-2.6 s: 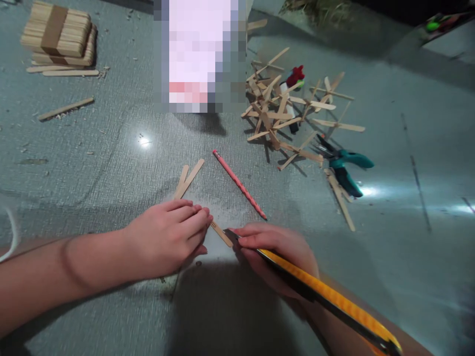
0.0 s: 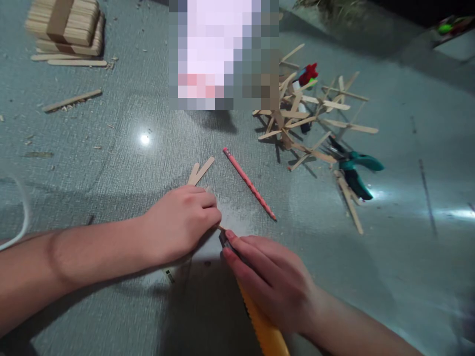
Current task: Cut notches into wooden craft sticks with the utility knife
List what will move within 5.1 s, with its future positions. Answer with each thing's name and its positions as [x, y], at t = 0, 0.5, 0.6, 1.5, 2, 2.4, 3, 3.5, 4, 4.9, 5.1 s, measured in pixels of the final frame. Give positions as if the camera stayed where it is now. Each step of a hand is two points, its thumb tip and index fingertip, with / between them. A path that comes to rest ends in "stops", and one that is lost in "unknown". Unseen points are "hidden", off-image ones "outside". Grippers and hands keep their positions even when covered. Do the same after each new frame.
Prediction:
yellow utility knife: [254, 309] [253, 311] [250, 310] [255, 315] [257, 316] [256, 317] [257, 318] [256, 318] [246, 313] [247, 321] [246, 326]
wooden craft stick: [220, 227] [228, 234] [227, 232] [231, 228] [230, 230] [231, 231] [235, 234] [236, 234] [235, 244] [236, 242] [219, 203]
left hand: [214, 222]/[211, 229] [218, 228]/[207, 231] [217, 228]/[208, 232] [216, 232]/[211, 236] [214, 235]/[209, 239] [217, 238]/[211, 240] [221, 241]/[217, 240] [224, 242]/[224, 239] [218, 243]/[203, 268] [220, 242]/[212, 241] [208, 211]/[202, 218]
right hand: [235, 261]/[225, 256] [235, 262]/[233, 276] [235, 261]/[234, 276] [239, 261]/[237, 275] [239, 263]/[237, 277] [235, 262]/[238, 280] [241, 266]/[242, 286] [240, 267]/[243, 287] [233, 309]/[232, 296] [216, 305]/[221, 291] [220, 326]/[222, 311]

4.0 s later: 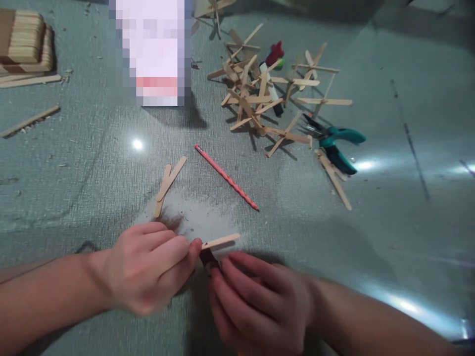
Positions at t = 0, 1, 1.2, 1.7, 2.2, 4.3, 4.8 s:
yellow utility knife: [229, 311] [232, 319] [232, 324] [280, 305] hidden [279, 296] [257, 308]
wooden craft stick: [210, 244] [210, 242] [192, 205] [201, 205] [197, 224] [203, 235] [203, 234]
left hand: [192, 246]/[179, 274] [192, 245]/[189, 244] [180, 215]/[178, 222] [184, 222]/[202, 203] [194, 230]/[207, 227] [198, 227]/[194, 239] [200, 226]/[196, 235]
right hand: [215, 310]/[215, 296] [203, 307]/[206, 292] [207, 327]/[208, 313] [242, 262]/[236, 259] unknown

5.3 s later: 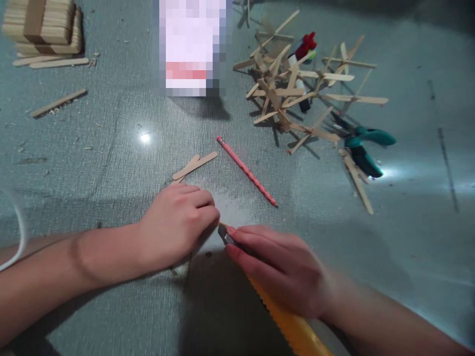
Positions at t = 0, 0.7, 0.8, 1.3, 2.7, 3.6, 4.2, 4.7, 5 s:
yellow utility knife: [275, 302] [249, 300] [247, 301] [239, 312] hidden [367, 273] [358, 269] [344, 270] [331, 268]
wooden craft stick: [222, 224] [226, 223] [227, 223] [219, 216] [224, 226] [223, 222] [222, 213] [215, 219] [214, 220]
left hand: [219, 219]/[213, 224] [216, 226]/[217, 226] [216, 226]/[217, 227] [212, 222]/[205, 228] [217, 225]/[216, 229] [211, 220]/[211, 220] [216, 226]/[214, 225] [217, 229]/[236, 202] [218, 230]/[236, 199]
right hand: [238, 253]/[227, 253] [230, 261]/[223, 257] [231, 262]/[222, 257] [231, 297]/[223, 289] unknown

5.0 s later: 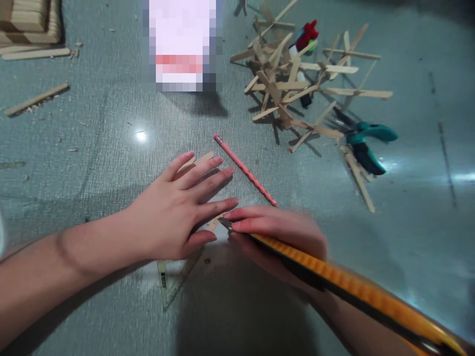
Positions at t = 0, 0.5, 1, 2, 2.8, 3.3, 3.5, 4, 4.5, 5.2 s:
yellow utility knife: [341, 282] [333, 279] [330, 279] [302, 292] [327, 286] [320, 285] [317, 285] [301, 292] [320, 285] [329, 290]
right hand: [237, 232]/[234, 237] [236, 231]/[233, 237] [235, 233]/[232, 237] [231, 242]/[227, 242] [234, 237]/[234, 243] [234, 236]/[230, 242] [233, 239]/[231, 243] [233, 241]/[229, 244] [233, 236]/[234, 243] [237, 237]/[236, 245]

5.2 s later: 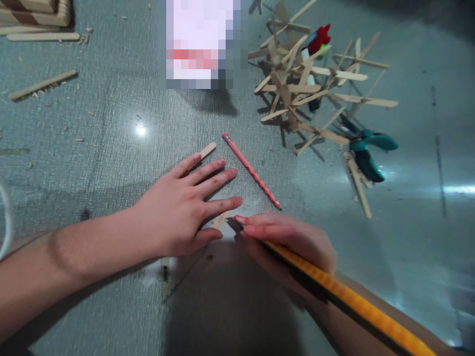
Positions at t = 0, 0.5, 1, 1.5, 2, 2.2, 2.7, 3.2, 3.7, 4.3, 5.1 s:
yellow utility knife: [334, 289] [316, 292] [300, 295] [320, 288] [309, 295] [308, 293] [313, 291] [330, 287] [349, 283] [319, 296] [378, 279]
left hand: [221, 235]/[240, 203] [221, 235]/[241, 202] [219, 233]/[240, 204] [221, 234]/[240, 202] [222, 234]/[241, 203] [219, 234]/[240, 203] [220, 234]/[240, 203] [220, 234]/[241, 204] [220, 236]/[237, 200] [220, 232]/[238, 199] [222, 220]/[228, 211]

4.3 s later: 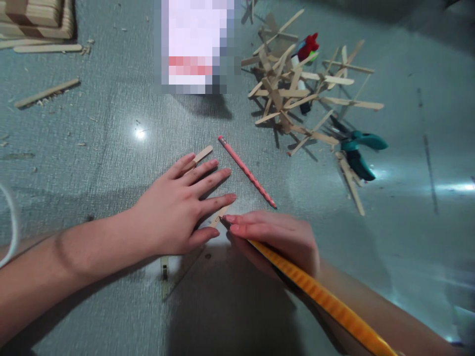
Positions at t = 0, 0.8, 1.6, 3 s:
yellow utility knife: [310, 289] [363, 270] [364, 290] [301, 286]
left hand: [218, 232]/[235, 199] [219, 219]/[225, 211] [208, 233]/[236, 226] [212, 236]/[234, 202]
right hand: [234, 237]/[229, 240] [262, 220]/[268, 224] [266, 242]/[268, 246] [224, 238]/[223, 243]

